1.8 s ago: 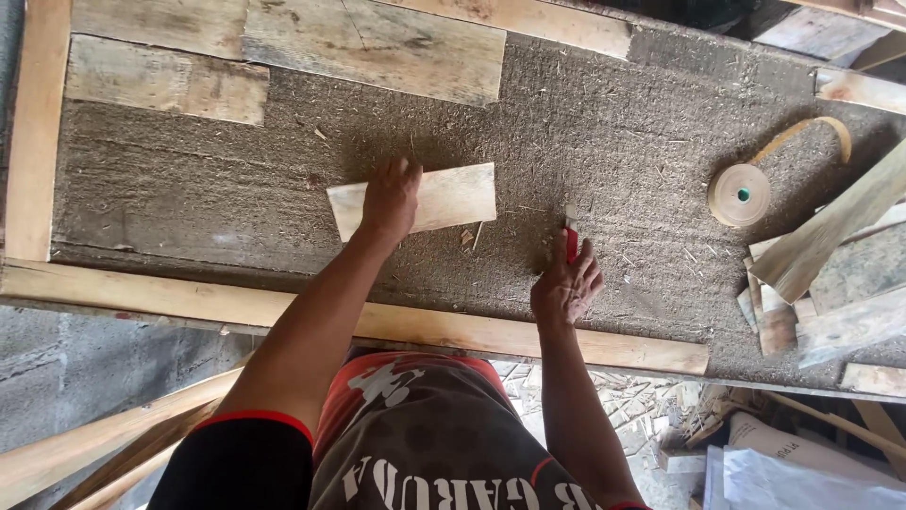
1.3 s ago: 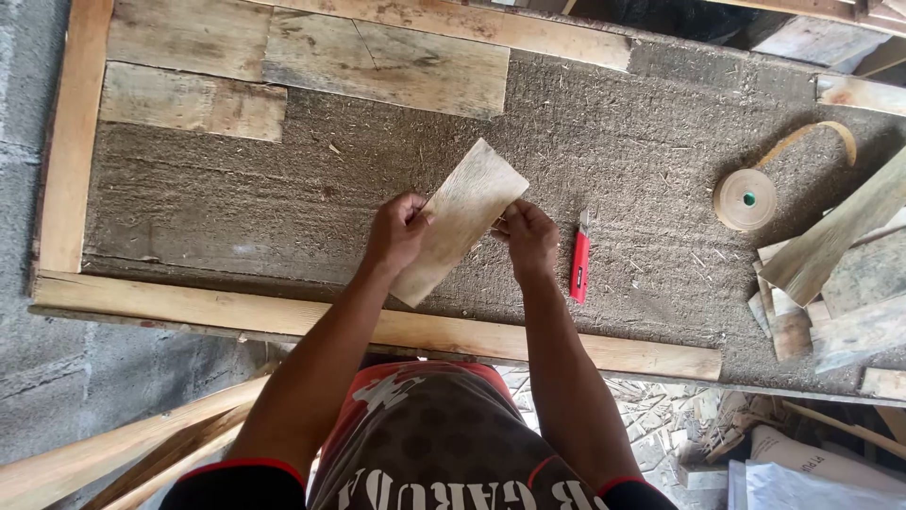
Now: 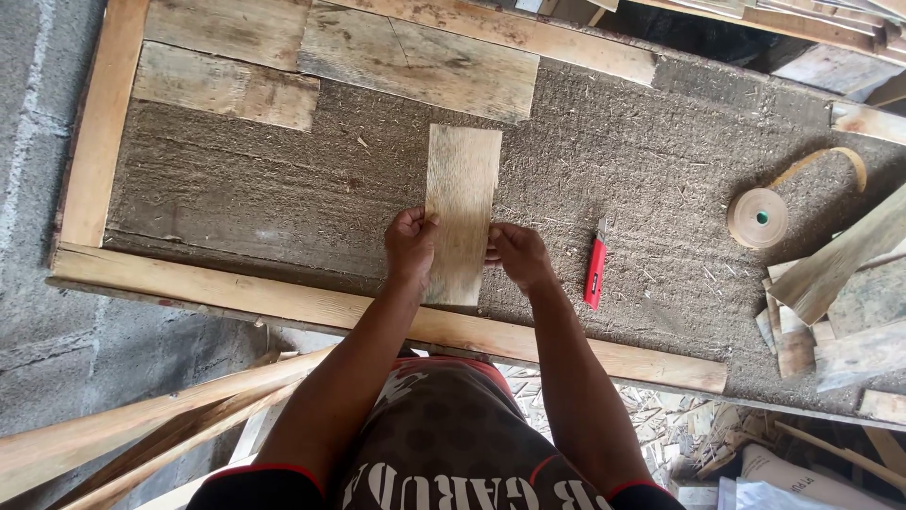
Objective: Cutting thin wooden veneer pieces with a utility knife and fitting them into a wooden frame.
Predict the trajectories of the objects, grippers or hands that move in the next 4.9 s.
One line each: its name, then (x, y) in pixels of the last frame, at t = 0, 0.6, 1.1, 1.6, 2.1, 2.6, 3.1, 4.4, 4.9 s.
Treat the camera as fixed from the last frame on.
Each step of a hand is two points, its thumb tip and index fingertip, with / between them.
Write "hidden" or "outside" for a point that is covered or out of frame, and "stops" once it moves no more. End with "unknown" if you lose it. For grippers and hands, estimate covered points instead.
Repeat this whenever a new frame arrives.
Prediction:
small rectangular veneer piece: (460, 214) (437, 200) (445, 216) (416, 183) (387, 124) stops
left hand: (438, 216)/(434, 211) (417, 211)/(413, 208) (364, 210)/(357, 203) (330, 194)/(332, 186) (283, 134)/(289, 111) (290, 136)/(299, 112) stops
right hand: (492, 229)/(480, 232) (489, 264)/(480, 262) (522, 239)/(521, 231) (480, 205)/(484, 200) (453, 147)/(462, 147) (452, 140)/(460, 138) (448, 137)/(457, 135) (459, 137)/(466, 134) (456, 134)/(462, 132)

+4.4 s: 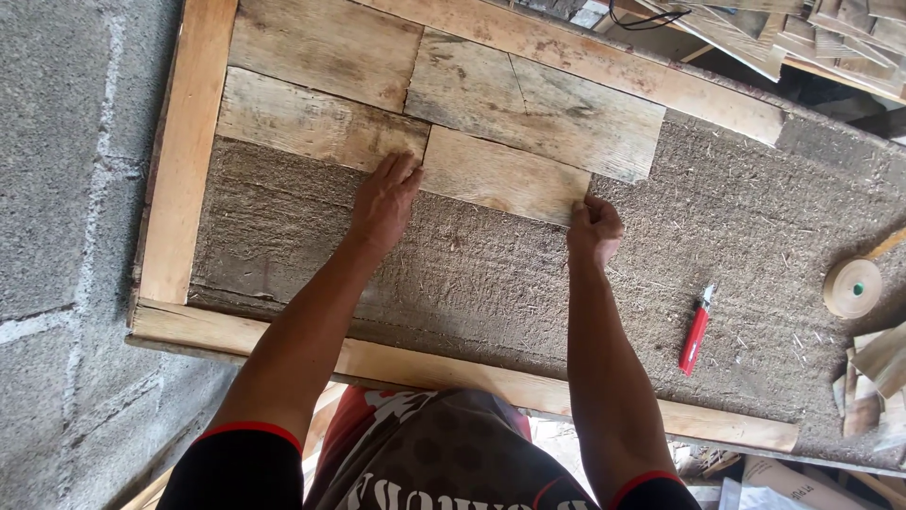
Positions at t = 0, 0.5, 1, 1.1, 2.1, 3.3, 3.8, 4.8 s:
small rectangular veneer piece: (505, 176) (504, 175) (502, 176) (501, 176) (662, 286) (692, 288) (701, 288) (700, 283)
red utility knife: (697, 333) (697, 333) (697, 333) (697, 333) (697, 333) (678, 325) (693, 301) (690, 242)
left hand: (400, 191)/(419, 167) (398, 193)/(415, 166) (414, 189)/(413, 160) (417, 192)/(413, 161) (511, 263)/(524, 244) (637, 339)/(666, 313) (642, 343)/(665, 307) (629, 325)/(653, 304)
right hand: (579, 204)/(586, 200) (578, 203)/(584, 200) (576, 204)/(583, 202) (577, 205)/(583, 200) (614, 335)/(613, 325) (670, 342)/(684, 341) (694, 320)/(706, 302) (686, 268)/(712, 228)

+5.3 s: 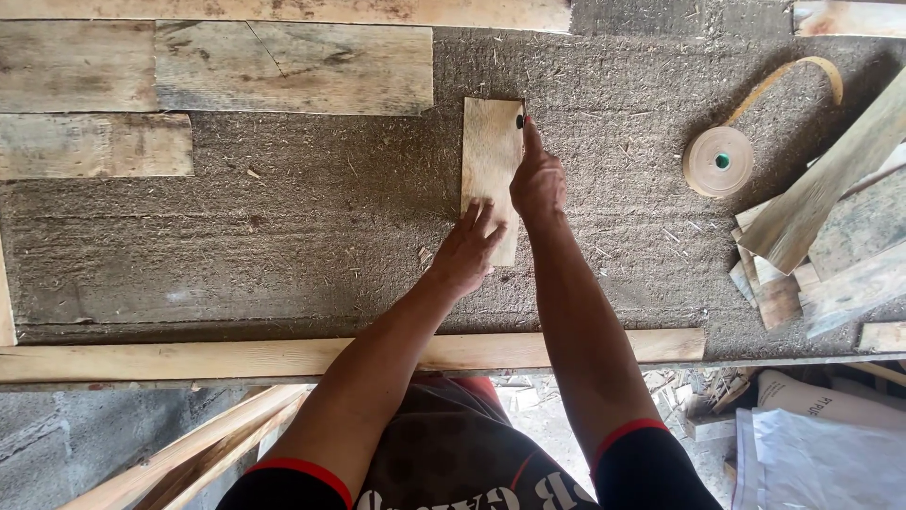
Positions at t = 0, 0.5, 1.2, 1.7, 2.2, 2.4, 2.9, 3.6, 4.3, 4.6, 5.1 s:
red utility knife: (528, 142) (526, 142) (528, 151) (529, 156) (527, 171) (526, 174) (522, 194) (523, 218) (522, 254) (522, 271) (541, 292)
thin veneer slivers: hidden hidden hidden hidden hidden hidden hidden hidden hidden (531, 158) (583, 181)
left hand: (485, 266)/(509, 221) (482, 260)/(508, 218) (484, 259)/(509, 218) (486, 262)/(509, 217) (488, 262)/(508, 215) (488, 262)/(509, 214) (484, 256)/(509, 213) (490, 259)/(502, 210) (477, 249)/(503, 210) (478, 248)/(505, 210) (490, 253)/(506, 214)
right hand: (537, 171)/(534, 122) (535, 167)/(530, 119) (537, 176)/(532, 130) (536, 181)/(531, 138) (536, 198)/(531, 151) (533, 202)/(531, 155) (530, 224)/(527, 175) (528, 248)/(528, 198) (525, 283)/(526, 237) (527, 299)/(527, 254) (540, 306)/(547, 272)

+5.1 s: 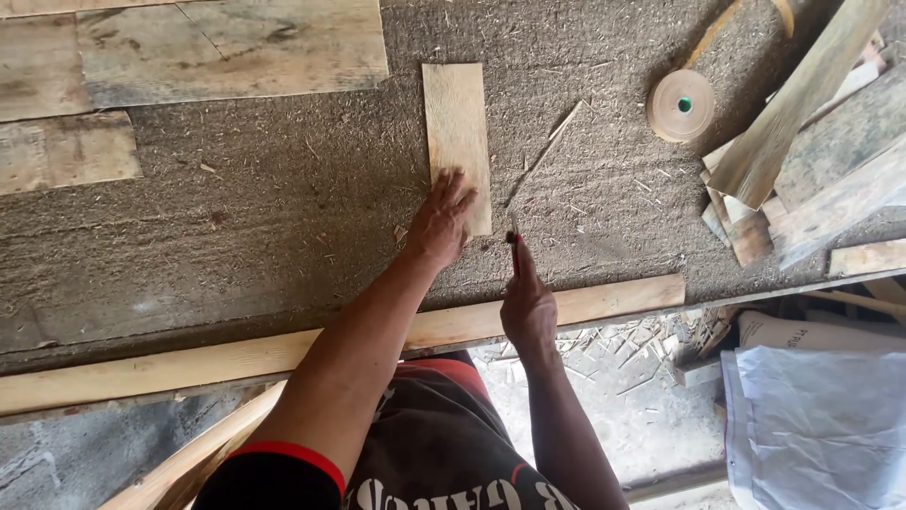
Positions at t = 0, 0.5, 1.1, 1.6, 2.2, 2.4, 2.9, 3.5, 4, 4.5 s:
red utility knife: (517, 258) (494, 141) (490, 147) (492, 161) (491, 177) (495, 184) (495, 201) (495, 219) (498, 228) (500, 233)
left hand: (464, 226)/(476, 184) (467, 231)/(473, 178) (468, 233)/(474, 178) (463, 229)/(474, 177) (467, 229)/(475, 175) (467, 228)/(475, 175) (462, 232)/(475, 181) (441, 202)/(480, 173) (455, 222)/(474, 175) (453, 222)/(474, 175)
right hand: (518, 273)/(521, 238) (492, 175)/(500, 123) (493, 171)/(494, 127) (501, 194)/(497, 144) (501, 216)/(496, 163) (506, 221)/(497, 168) (501, 231)/(501, 184) (502, 237)/(499, 193) (505, 250)/(503, 210) (509, 259)/(504, 219)

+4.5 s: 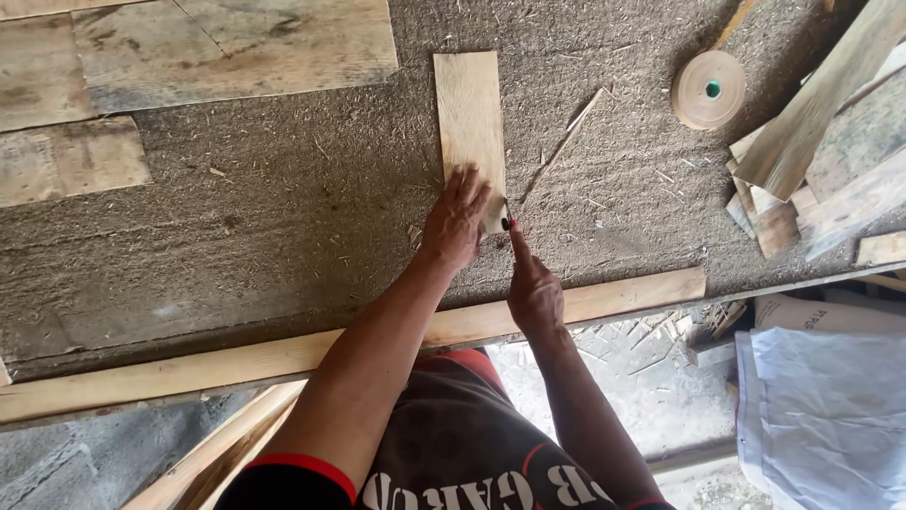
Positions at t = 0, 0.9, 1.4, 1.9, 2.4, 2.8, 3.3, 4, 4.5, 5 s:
small rectangular veneer piece: (471, 143) (471, 143) (471, 143) (471, 143) (471, 143) (471, 143) (471, 143) (471, 143) (481, 170) (404, 204)
red utility knife: (515, 242) (531, 293) (581, 246) (633, 223) (646, 239) stops
thin veneer slivers: (563, 144) (563, 144) (563, 144) (563, 144) (577, 171) (535, 242) (484, 389) hidden hidden hidden
left hand: (467, 229)/(489, 182) (469, 229)/(489, 186) (470, 231)/(487, 174) (442, 244)/(435, 206) (389, 263)/(379, 238) (422, 233)/(424, 235) (439, 245)/(447, 249) (480, 235)/(457, 223) (463, 223)/(462, 224) (449, 257)/(446, 254)
right hand: (524, 267)/(519, 227) (539, 313)/(534, 275) (582, 266)/(583, 225) (605, 213)/(635, 195) (588, 167)/(599, 178) (565, 194)/(560, 198) (485, 283)/(476, 287) (698, 374)/(672, 357) (668, 331)/(711, 347) (482, 277)/(484, 256)

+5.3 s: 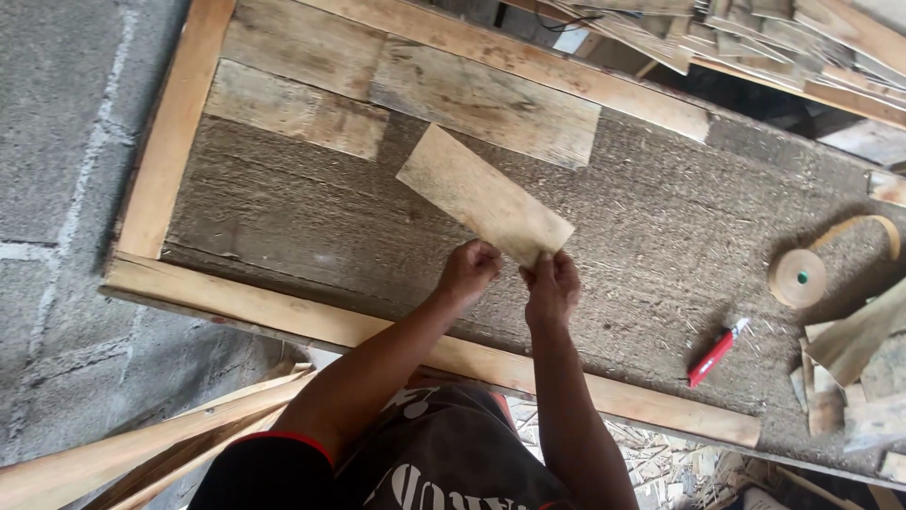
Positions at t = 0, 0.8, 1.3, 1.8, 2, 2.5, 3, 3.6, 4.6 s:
small rectangular veneer piece: (486, 197) (456, 143) (458, 140) (454, 139) stops
left hand: (499, 263)/(498, 258) (359, 149)/(371, 128) (362, 151)/(382, 132) (364, 153)/(378, 128) (364, 160)/(380, 131) (360, 154)/(380, 131) (361, 157)/(381, 130) (359, 157)/(377, 132) (357, 145)/(374, 129)
right hand: (546, 253)/(543, 245) (523, 167)/(523, 166) (523, 158)/(522, 157) (520, 164)/(527, 165) stops

